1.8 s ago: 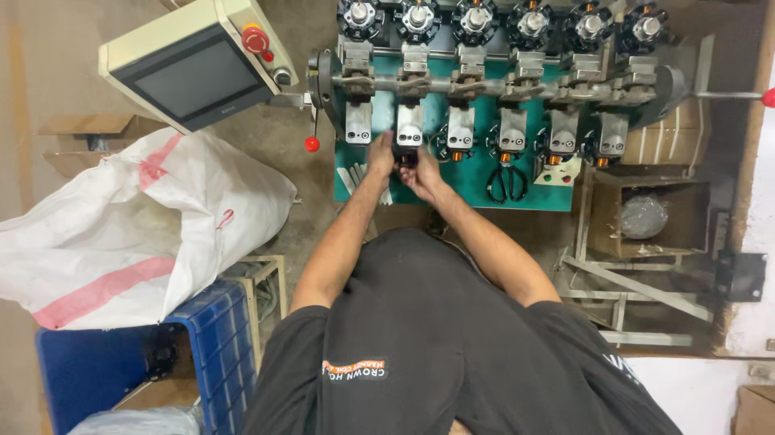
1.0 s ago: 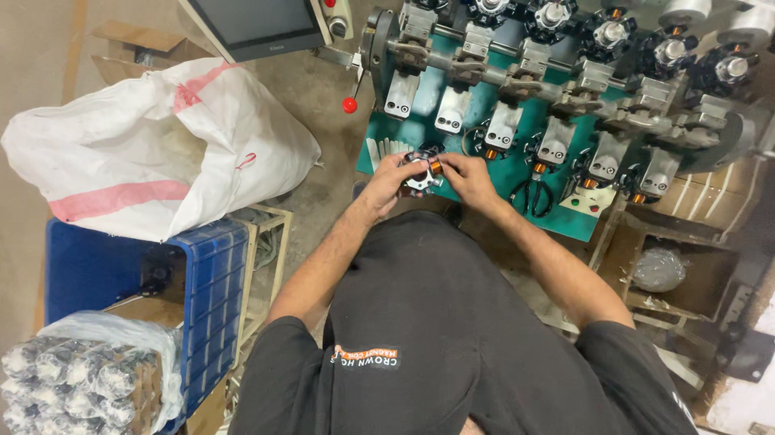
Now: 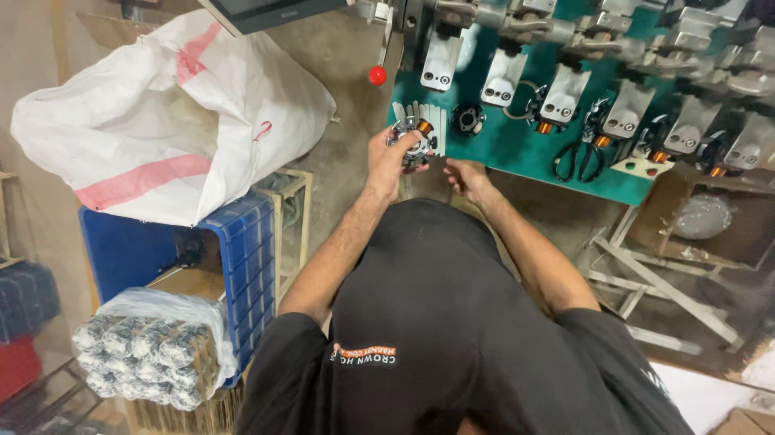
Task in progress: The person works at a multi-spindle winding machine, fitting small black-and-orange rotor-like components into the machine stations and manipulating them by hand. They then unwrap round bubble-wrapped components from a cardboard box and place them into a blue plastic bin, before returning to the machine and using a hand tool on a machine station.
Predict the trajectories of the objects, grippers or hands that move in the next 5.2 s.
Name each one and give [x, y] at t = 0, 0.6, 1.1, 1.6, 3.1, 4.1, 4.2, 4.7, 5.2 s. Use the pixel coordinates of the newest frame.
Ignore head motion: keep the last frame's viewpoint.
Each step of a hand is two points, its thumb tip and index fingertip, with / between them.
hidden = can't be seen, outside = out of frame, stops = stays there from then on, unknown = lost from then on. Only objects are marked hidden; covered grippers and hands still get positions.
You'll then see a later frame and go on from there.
black stator with copper coil: [414, 141] [424, 153] [457, 136] [439, 180] [483, 114] stops
black stator with copper coil: [544, 115] [544, 115] [544, 115] [544, 115] [545, 111] [474, 154] [473, 150] [450, 118] [463, 124]
white tape strip: [441, 140] [439, 143] [471, 120] [452, 176] hidden hidden hidden hidden hidden
left hand: [417, 133]/[419, 131] [427, 163]/[424, 131] [458, 141]/[469, 114] [442, 182]/[473, 152] [544, 53]/[553, 61] [481, 141]/[481, 130] [475, 146]/[470, 130] [448, 92]/[453, 86] [448, 97]/[454, 88]
right hand: [447, 155]/[446, 160] [450, 141]/[456, 149] [490, 120]/[492, 113] [446, 185]/[458, 173] [574, 71]/[528, 91] [493, 112]/[496, 93] [499, 117]/[497, 100] [518, 137]/[516, 131] [494, 113]/[495, 105]

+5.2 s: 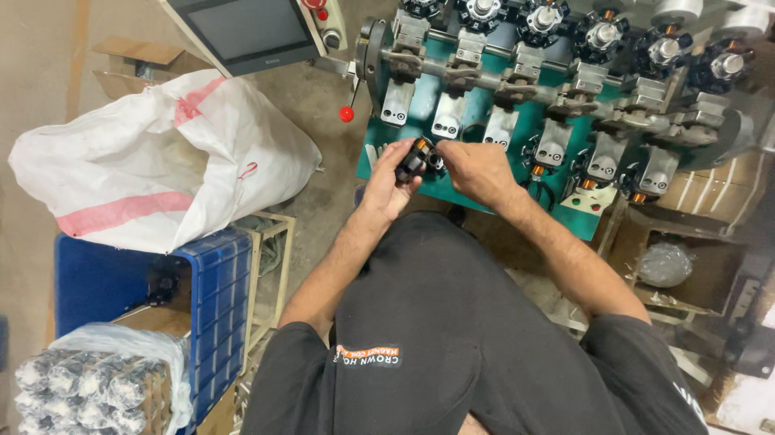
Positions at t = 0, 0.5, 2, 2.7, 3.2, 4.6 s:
black stator with copper coil: [435, 161] [435, 161] [435, 161] [435, 161] [439, 177] hidden
black stator with copper coil: [413, 161] [423, 157] [413, 162] [420, 198] [441, 162] hidden
left hand: [404, 143]/[411, 138] [426, 155]/[423, 145] [420, 174]/[424, 143] [427, 200]/[429, 189] [450, 150]/[444, 140] outside
right hand: [443, 157]/[442, 150] [426, 181]/[428, 176] [444, 170]/[441, 151] [435, 207]/[437, 202] [445, 159]/[441, 168] outside

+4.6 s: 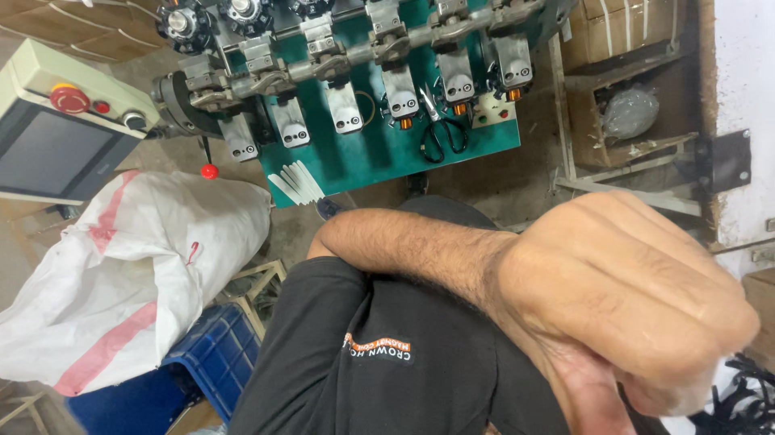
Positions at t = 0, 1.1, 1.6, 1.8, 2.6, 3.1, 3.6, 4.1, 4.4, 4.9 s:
black stator with copper coil: [402, 112] [402, 112] [402, 112] [402, 112] [402, 112] [402, 116] [390, 155] [324, 170] [301, 184] [291, 176]
white tape strip: hidden hidden hidden hidden [299, 174] [299, 174] [299, 174] [299, 174] [308, 176] [321, 178]
left hand: outside/[643, 382] outside outside outside [366, 68]/[366, 62] [377, 71]/[396, 73] [403, 157]/[396, 144] [332, 158]/[333, 158] [310, 171]/[295, 166] [302, 166]/[298, 160]
right hand: [631, 319]/[621, 316] [511, 160]/[508, 163] [498, 163]/[495, 166] [496, 161]/[491, 164] [434, 143]/[431, 148] [422, 82]/[399, 107] [390, 129]/[393, 135] [366, 165]/[365, 161] [331, 165]/[327, 161] [314, 187]/[309, 183]

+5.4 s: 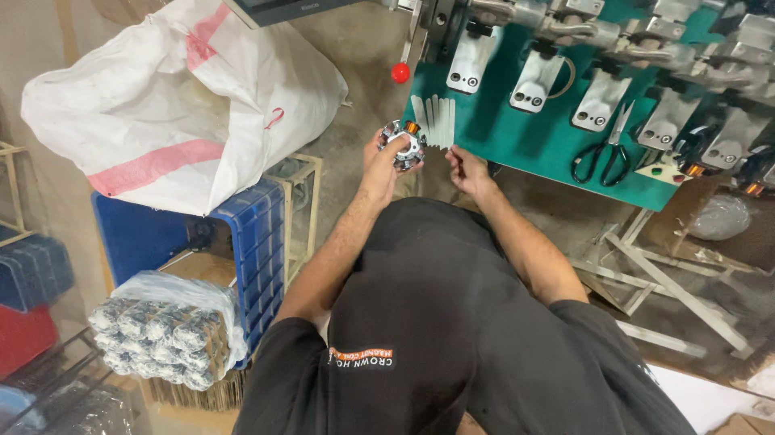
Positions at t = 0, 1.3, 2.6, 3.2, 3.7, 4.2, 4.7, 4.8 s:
black stator with copper coil: [402, 145] [476, 162] [499, 113] stops
black stator with copper coil: [700, 155] [700, 155] [693, 164] [531, 144] [489, 141] [486, 134] [404, 156] [403, 160]
white tape strip: [451, 126] [482, 157] hidden hidden hidden hidden hidden hidden
left hand: [404, 137]/[404, 130] [475, 179]/[498, 107] [692, 105]/[685, 95] [521, 138]/[520, 117] [480, 113]/[480, 99] [482, 115]/[479, 106] [408, 145]/[406, 140] [409, 153]/[409, 147]
right hand: [449, 138]/[446, 144] [492, 179]/[500, 154] [718, 121]/[661, 129] [537, 137]/[531, 139] [513, 130]/[514, 121] [495, 163]/[496, 160] [438, 133]/[438, 139] [438, 135]/[438, 139]

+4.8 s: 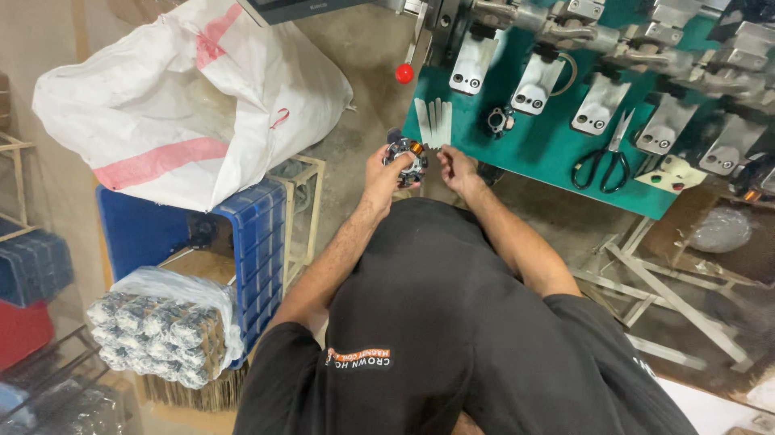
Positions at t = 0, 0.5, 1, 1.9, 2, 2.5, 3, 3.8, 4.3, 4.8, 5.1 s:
black stator with copper coil: [406, 161] [437, 173] [419, 133] [456, 149] [460, 151] [485, 162] [499, 156] [492, 139] [500, 113] stops
black stator with copper coil: [753, 180] [753, 180] [753, 180] [753, 180] [753, 180] [753, 180] [753, 180] [753, 180] [753, 180] [753, 187] [705, 179]
white tape strip: [447, 124] [449, 149] [472, 142] [472, 156] [471, 164] [494, 143] [508, 134] hidden hidden hidden hidden
white tape strip: [441, 123] [439, 139] [469, 133] [475, 147] [476, 147] [488, 137] stops
left hand: [411, 155]/[411, 150] [440, 175]/[439, 149] [420, 137]/[417, 113] [458, 157]/[470, 124] [454, 154]/[470, 122] [477, 167]/[487, 137] [491, 147]/[505, 121] [490, 113]/[490, 109] [469, 143]/[469, 149] [752, 144]/[730, 125] [740, 144]/[701, 118]
right hand: [440, 139]/[440, 143] [464, 158]/[471, 167] [472, 137]/[472, 150] [474, 167]/[477, 174] [476, 174]/[480, 179] [506, 148]/[512, 160] [525, 134]/[526, 130] [503, 130]/[508, 124] [570, 178]/[564, 171] outside/[735, 166] [727, 150]/[694, 158]

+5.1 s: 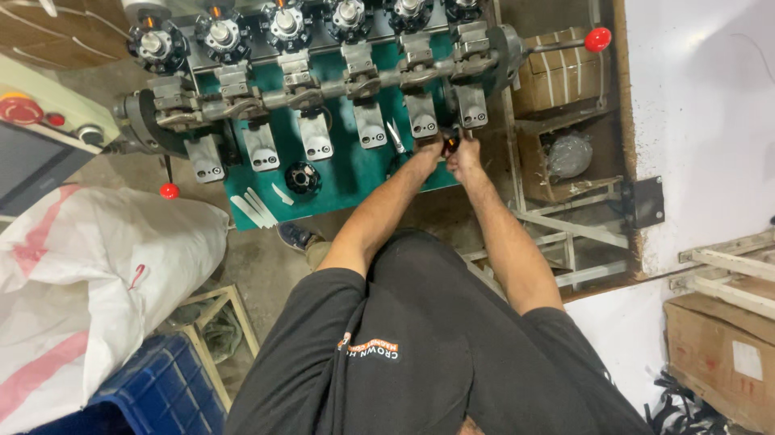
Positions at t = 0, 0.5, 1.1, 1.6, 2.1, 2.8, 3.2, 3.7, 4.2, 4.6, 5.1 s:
black stator with copper coil: [303, 182] [303, 182] [303, 182] [303, 182] [303, 182] [303, 182] [303, 182] [307, 186] [311, 190] [314, 193] [494, 286]
black stator with copper coil: [303, 176] [303, 176] [303, 176] [303, 176] [303, 176] [303, 176] [303, 176] [303, 176] [309, 181] [313, 185] [496, 280]
black stator with copper coil: [451, 144] [340, 189] [265, 220] [272, 225] [252, 210] [248, 243] [260, 235] [266, 231] [298, 185] [304, 178] [501, 274]
white tape strip: [282, 195] [282, 195] hidden hidden [308, 214] [272, 219] [290, 211] [292, 223] hidden hidden hidden
left hand: [462, 109]/[439, 105] [354, 185]/[344, 173] [255, 197]/[280, 195] [265, 199]/[291, 203] [268, 203]/[263, 194] [282, 248]/[259, 226] [271, 226]/[280, 206] [295, 235]/[276, 182] [314, 181]/[299, 168] [316, 170]/[311, 172] [340, 208]/[343, 211]
right hand: [464, 116]/[449, 132] [366, 175]/[370, 176] [312, 203]/[307, 200] [292, 198]/[283, 193] [322, 228]/[325, 227] [289, 213]/[294, 218] [299, 203]/[309, 203] [311, 230]/[299, 208] [320, 188]/[327, 182] [304, 166]/[324, 175] [500, 272]/[495, 263]

